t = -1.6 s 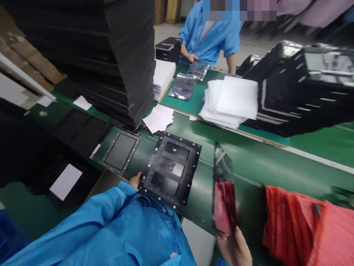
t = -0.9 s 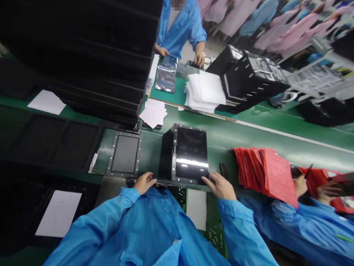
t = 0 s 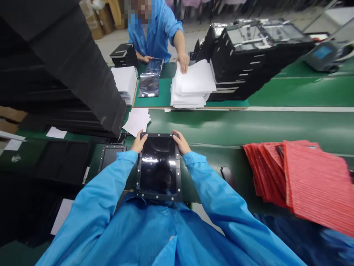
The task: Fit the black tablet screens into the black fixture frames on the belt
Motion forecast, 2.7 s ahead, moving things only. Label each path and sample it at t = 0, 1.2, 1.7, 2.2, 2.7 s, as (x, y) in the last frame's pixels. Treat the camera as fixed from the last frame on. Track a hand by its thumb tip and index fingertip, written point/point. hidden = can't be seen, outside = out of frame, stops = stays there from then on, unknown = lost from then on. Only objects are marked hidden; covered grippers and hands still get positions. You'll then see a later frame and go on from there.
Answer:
large black fixture frame: (159, 169) (159, 167) (160, 165) (156, 168) (157, 181)
small black fixture frame: (112, 157) (112, 157) (128, 165) (128, 168) hidden
left hand: (147, 134)/(144, 130) (126, 173)/(126, 165) (123, 169)/(117, 164) (128, 180)/(128, 172) (138, 196)/(139, 185)
right hand: (172, 135)/(172, 131) (163, 152)/(158, 146) (168, 186)/(175, 174) (158, 191)/(154, 173) (168, 184)/(164, 179)

